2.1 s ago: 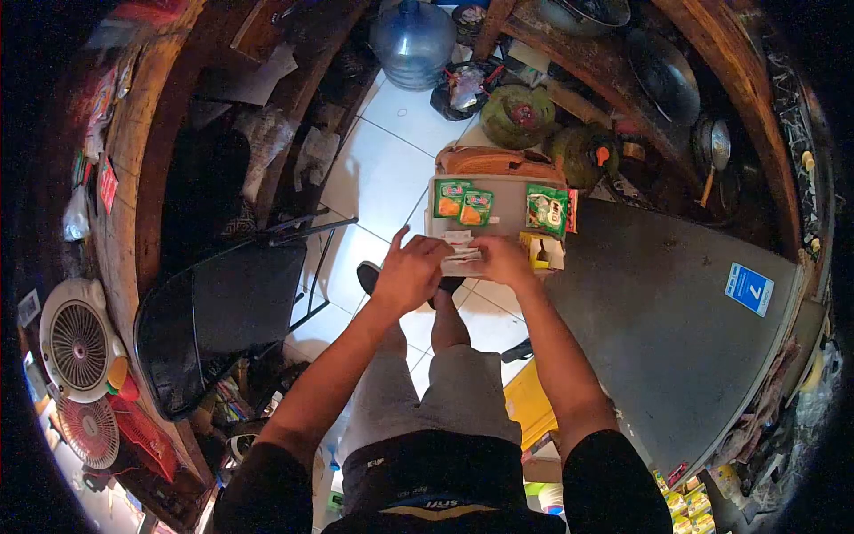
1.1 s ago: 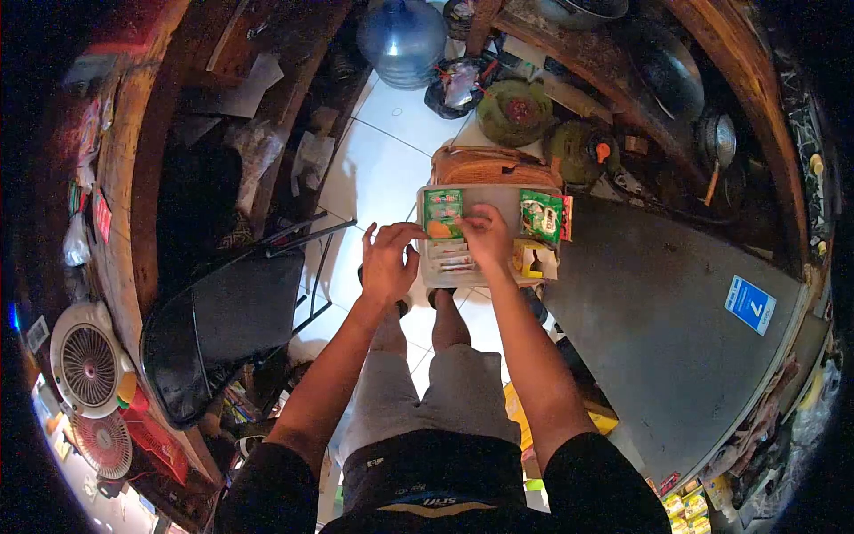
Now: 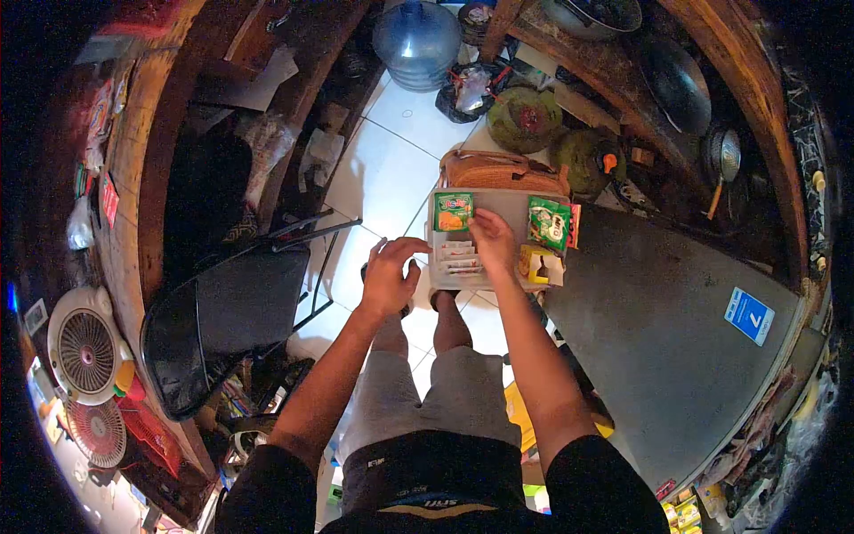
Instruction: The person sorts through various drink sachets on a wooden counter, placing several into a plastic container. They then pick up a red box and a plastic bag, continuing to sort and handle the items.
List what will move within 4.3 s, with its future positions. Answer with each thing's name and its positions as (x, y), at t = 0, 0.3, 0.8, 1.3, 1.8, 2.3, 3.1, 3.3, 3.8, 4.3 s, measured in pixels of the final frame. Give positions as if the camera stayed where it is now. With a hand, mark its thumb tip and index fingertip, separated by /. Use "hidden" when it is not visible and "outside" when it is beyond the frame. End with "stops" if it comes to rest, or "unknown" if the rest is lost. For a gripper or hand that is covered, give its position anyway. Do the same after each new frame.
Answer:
green drink sachet: hidden hidden hidden (83, 175) (83, 175) (83, 175) (75, 192) (70, 182) (91, 164) (90, 137)
left hand: (410, 265)/(425, 251) (395, 285)/(408, 269) (267, 404)/(264, 390) (160, 408)/(149, 400) (100, 345)/(98, 330) (64, 195)/(64, 207) (73, 198)/(74, 204) (61, 207)/(65, 201) (54, 180)/(61, 170) (60, 205)/(53, 192)
right hand: (468, 219)/(475, 210) (478, 230)/(487, 219) (433, 304)/(434, 283) (186, 365)/(189, 340) (140, 334)/(142, 311) (99, 188)/(108, 174) (98, 150)/(105, 144) (61, 172)/(66, 159) (79, 177)/(88, 161) (71, 141)/(84, 153)

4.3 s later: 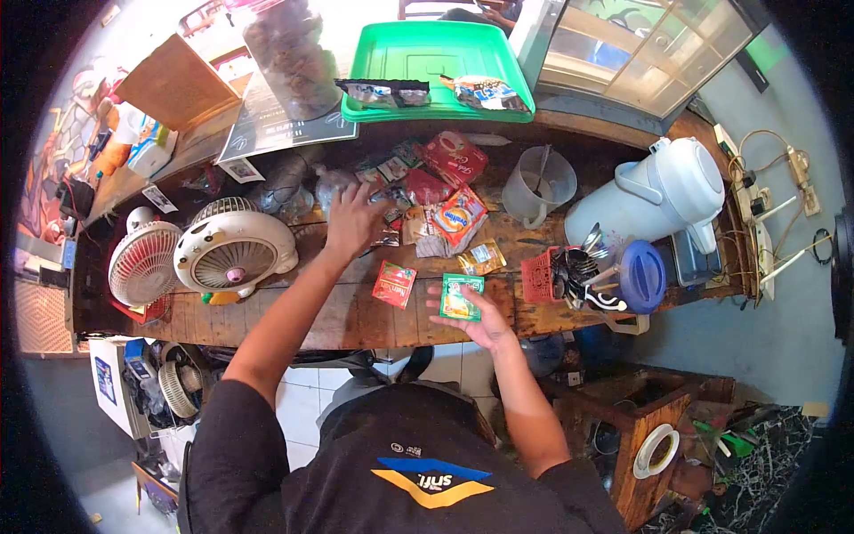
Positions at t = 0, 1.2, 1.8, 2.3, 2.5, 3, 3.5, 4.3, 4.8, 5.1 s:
yellow-orange drink sachet: (396, 200) (447, 296) (450, 296) (431, 272) (404, 289) (349, 337) (388, 390) (445, 392) (405, 439) (345, 452)
bunch of dark purple and green sachets: (390, 170) (390, 170) (399, 162) (371, 258) (335, 295) (266, 342) (323, 390) (363, 381) (297, 435) (266, 449)
left hand: (381, 216)/(392, 197) (387, 190)/(375, 179) (403, 158)/(393, 147) (364, 257)/(360, 254) (342, 290)/(343, 283) (286, 323)/(295, 301) (346, 367)/(359, 334) (357, 351)/(381, 330) (310, 397)/(348, 376) (280, 415)/(313, 405)
right hand: (462, 286)/(444, 279) (443, 297)/(430, 292) (443, 297)/(433, 291) (411, 279)/(418, 261) (379, 296)/(386, 274) (328, 339)/(339, 321) (365, 383)/(378, 365) (439, 386)/(438, 372) (401, 442)/(408, 415) (345, 458)/(350, 435)

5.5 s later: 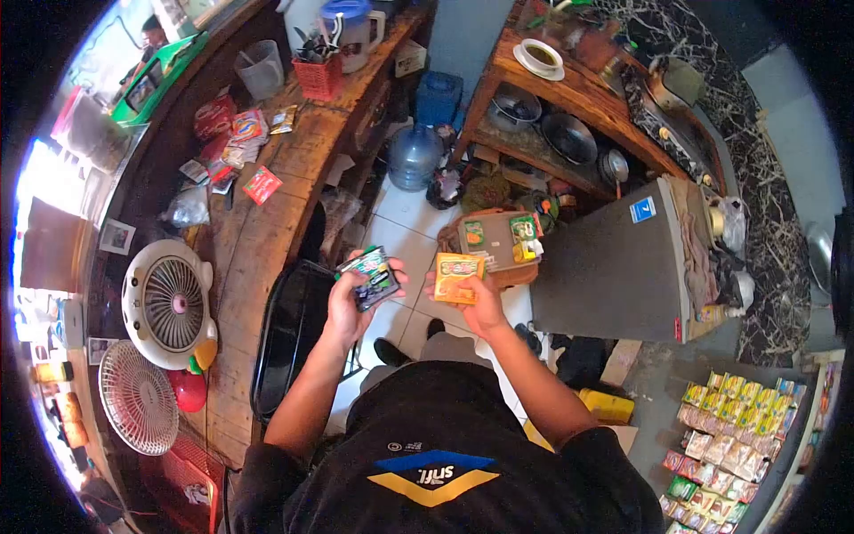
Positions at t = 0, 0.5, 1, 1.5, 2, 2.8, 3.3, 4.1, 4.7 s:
yellow-orange drink sachet: (459, 278) (528, 280) (549, 248) (504, 238) (492, 240) (489, 235) (475, 231) stops
bunch of dark purple and green sachets: (371, 278) (470, 262) (500, 244) (476, 229) (479, 224) (474, 226) hidden hidden hidden
left hand: (363, 273)/(375, 254) (464, 256)/(478, 246) (497, 243)/(493, 233) (473, 232)/(463, 229) (473, 226)/(468, 218) (476, 243)/(473, 230) (479, 250)/(480, 236) (473, 245)/(477, 234) (474, 248)/(473, 233)
right hand: (461, 279)/(443, 262) (533, 280)/(519, 261) (557, 244)/(548, 235) (510, 238)/(507, 233) (496, 241)/(497, 236) (495, 234)/(497, 231) (482, 234)/(486, 228) (487, 236)/(487, 230) (477, 240)/(476, 235)

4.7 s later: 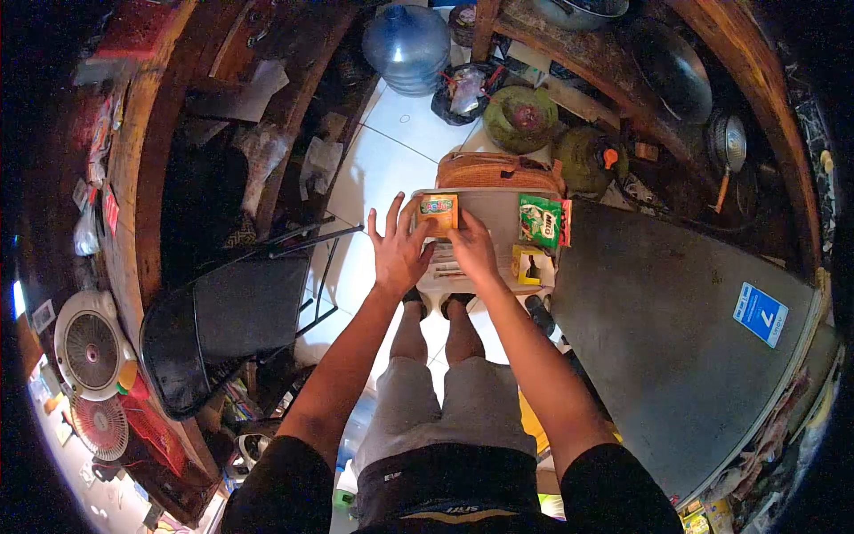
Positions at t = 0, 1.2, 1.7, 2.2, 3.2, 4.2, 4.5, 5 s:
left hand: (430, 247)/(430, 223) (425, 241)/(433, 208) (427, 239)/(428, 206) (431, 261)/(411, 209) (387, 408)/(361, 371) (206, 469)/(195, 450) (188, 454)/(180, 436) (130, 370)/(129, 347)
right hand: (444, 230)/(454, 210) (462, 233)/(473, 218) (459, 230)/(467, 217) (445, 235)/(450, 215) (532, 350)/(531, 321) (187, 465)/(188, 452) (179, 440)/(182, 428) (122, 291)/(133, 292)

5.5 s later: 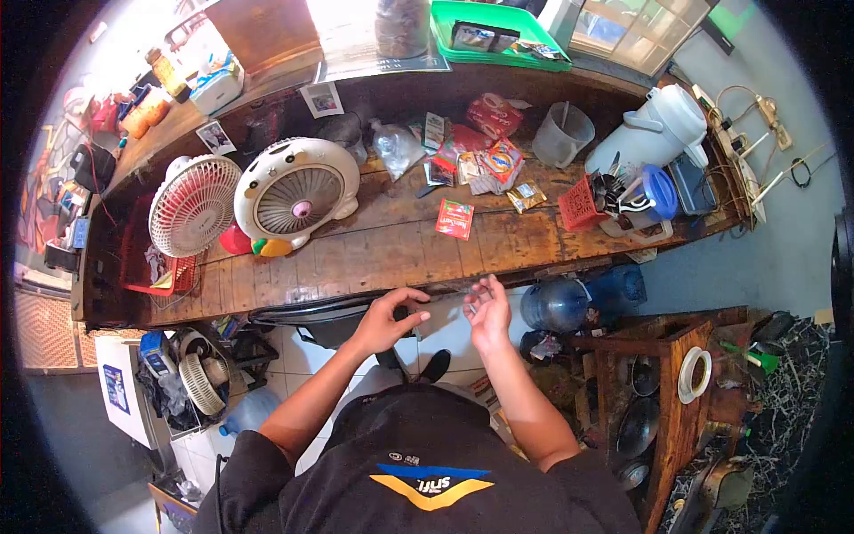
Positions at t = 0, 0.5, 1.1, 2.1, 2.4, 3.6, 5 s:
red-orange Ovaltine sachet: (500, 160) (500, 160) (500, 160) (514, 158) (520, 195) (527, 189) (528, 464)
white and brown coffee sachet: (470, 168) (470, 168) (470, 168) (470, 168) (470, 168) (465, 196) (524, 427)
left hand: (427, 317)/(424, 299) (414, 265)/(412, 251) (460, 226)/(445, 200) (450, 228)/(441, 219) (460, 207)/(452, 191) (453, 170)/(452, 165) (548, 425)/(562, 417)
right hand: (493, 276)/(482, 282) (492, 241)/(484, 243) (517, 194)/(523, 189) (519, 164)/(524, 157) (535, 189)/(535, 184) (542, 183)/(537, 177) (538, 470)/(543, 457)

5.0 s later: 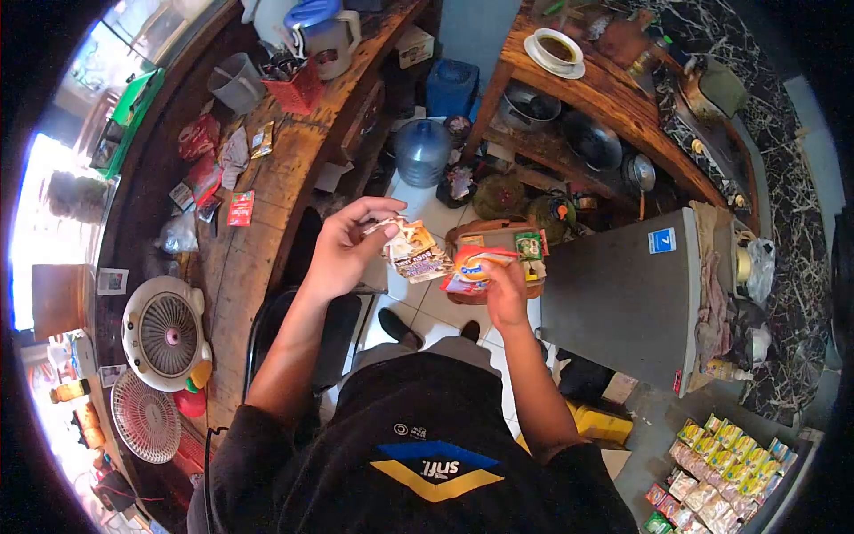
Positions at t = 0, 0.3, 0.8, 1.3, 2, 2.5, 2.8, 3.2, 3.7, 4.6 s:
red-orange Ovaltine sachet: (478, 270) (570, 315) (614, 322) (621, 321) (614, 310) (590, 279) (586, 258) (565, 255) (559, 250) (529, 238)
white and brown coffee sachet: (416, 251) (497, 277) (556, 305) (565, 291) (557, 287) (529, 272) (483, 226) (483, 228) hidden hidden
left hand: (395, 228)/(401, 207) (515, 263)/(514, 237) (585, 293)/(587, 280) (601, 293)/(604, 293) (594, 280)/(592, 269) (550, 248)/(546, 246) (491, 197)/(484, 187) (495, 219)/(502, 206) (526, 236)/(535, 237) (519, 251)/(513, 239)
right hand: (484, 263)/(477, 249) (561, 285)/(554, 266) (608, 297)/(601, 296) (620, 289)/(610, 292) (610, 278)/(599, 281) (606, 236)/(586, 247) (614, 241)/(593, 238) (577, 253)/(577, 250) (565, 253)/(566, 254) (529, 243)/(534, 243)

